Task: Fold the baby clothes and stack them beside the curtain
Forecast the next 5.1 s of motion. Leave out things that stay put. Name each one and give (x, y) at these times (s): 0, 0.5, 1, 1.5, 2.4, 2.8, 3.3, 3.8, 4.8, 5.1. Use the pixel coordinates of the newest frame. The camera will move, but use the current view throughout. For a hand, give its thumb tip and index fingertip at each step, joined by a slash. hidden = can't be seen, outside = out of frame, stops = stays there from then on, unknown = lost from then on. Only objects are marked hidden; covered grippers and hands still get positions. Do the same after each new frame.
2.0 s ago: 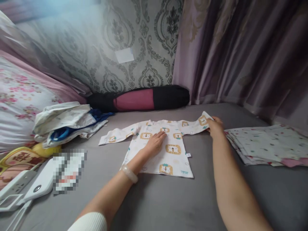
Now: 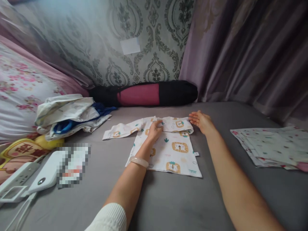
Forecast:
left hand: (161, 128)/(162, 121) (154, 125)/(153, 117) (153, 126)/(151, 118) (152, 128)/(152, 120) (154, 125)/(155, 120) (157, 126)/(155, 122) (157, 126)/(153, 121) (157, 126)/(152, 121) (157, 125)/(156, 120) (156, 128)/(155, 123)
right hand: (198, 111)/(192, 114) (189, 116)/(187, 115) (167, 130)/(170, 123) (170, 127)/(178, 122) (156, 126)/(157, 120) (160, 125)/(164, 119) (171, 122)/(177, 118) (176, 123)/(182, 118) (163, 123)/(165, 118) (158, 126)/(158, 120)

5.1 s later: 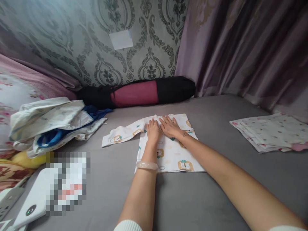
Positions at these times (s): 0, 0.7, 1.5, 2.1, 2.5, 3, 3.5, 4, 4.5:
left hand: (158, 127)/(157, 122) (144, 120)/(146, 114) (140, 121)/(141, 116) (159, 124)/(160, 121) (160, 126)/(158, 122) (161, 125)/(158, 123) (161, 127)/(157, 125) (160, 135)/(156, 128) (157, 141)/(156, 135)
right hand: (161, 125)/(160, 119) (150, 125)/(149, 120) (152, 122)/(153, 117) (167, 121)/(169, 116) (173, 119)/(174, 114) (190, 127)/(188, 124) (194, 130)/(192, 127) (184, 134)/(183, 125) (183, 133)/(182, 125)

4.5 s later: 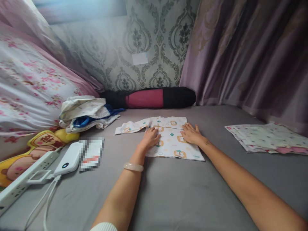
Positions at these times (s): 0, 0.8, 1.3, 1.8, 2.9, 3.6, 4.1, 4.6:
left hand: (159, 135)/(159, 131) (166, 139)/(161, 132) (155, 131)/(155, 132) (124, 128)/(121, 127) unknown
right hand: (182, 131)/(182, 126) (172, 142)/(172, 135) (186, 145)/(183, 137) (181, 136)/(182, 140) (150, 123)/(150, 123) (150, 120)/(152, 119) (172, 117)/(164, 121) (165, 120)/(166, 122)

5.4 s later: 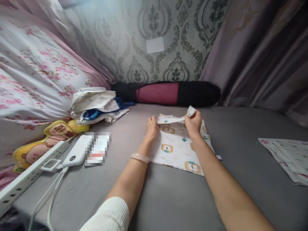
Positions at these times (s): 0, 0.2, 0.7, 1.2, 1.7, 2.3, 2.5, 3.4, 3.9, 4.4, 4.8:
left hand: (156, 125)/(157, 120) (157, 125)/(160, 121) (159, 127)/(162, 126) (159, 125)/(159, 125) (174, 123)/(175, 120) (173, 121)/(168, 117) (172, 121)/(167, 117) (172, 119)/(167, 115) (173, 122)/(166, 117) (177, 123)/(174, 118) (177, 124)/(174, 118)
right hand: (185, 118)/(189, 112) (191, 118)/(195, 114) (195, 127)/(196, 127) (197, 127)/(199, 124) (184, 121)/(182, 118) (179, 125)/(180, 121) (181, 125)/(182, 120) (188, 124)/(190, 120) (193, 124)/(197, 121) (186, 124)/(188, 119) (187, 124)/(188, 120)

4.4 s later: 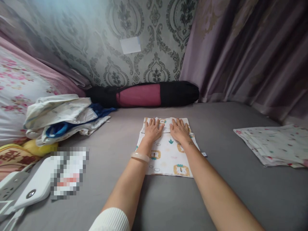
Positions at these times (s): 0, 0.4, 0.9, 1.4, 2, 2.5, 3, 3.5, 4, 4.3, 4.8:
left hand: (163, 125)/(159, 120) (163, 125)/(159, 120) (165, 127)/(164, 121) (162, 126)/(162, 120) (162, 125)/(161, 120) (163, 126)/(162, 121) (153, 131)/(150, 126) (154, 135)/(150, 127) (160, 148)/(159, 138) (163, 160)/(163, 153) (168, 177)/(165, 173)
right hand: (171, 124)/(173, 119) (172, 125)/(173, 120) (169, 126)/(169, 121) (165, 126)/(165, 121) (166, 126)/(165, 121) (166, 127)/(166, 121) (178, 131)/(179, 124) (179, 136)/(179, 128) unknown

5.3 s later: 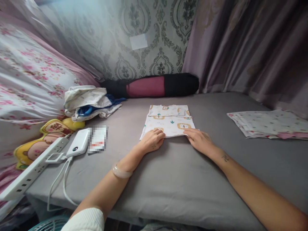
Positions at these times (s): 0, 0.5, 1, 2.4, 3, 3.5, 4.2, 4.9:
left hand: (163, 138)/(164, 139) (147, 130)/(150, 130) (148, 135)/(150, 137) (149, 110)/(149, 111) (149, 110)/(150, 110) (149, 110)/(148, 110) (167, 116)/(166, 111) (163, 115)/(158, 111)
right hand: (189, 136)/(182, 134) (199, 131)/(193, 130) (203, 140)/(200, 141) (192, 113)/(192, 113) (191, 111)/(191, 112) (192, 112)/(192, 113) (169, 118)/(167, 112) (172, 117)/(174, 111)

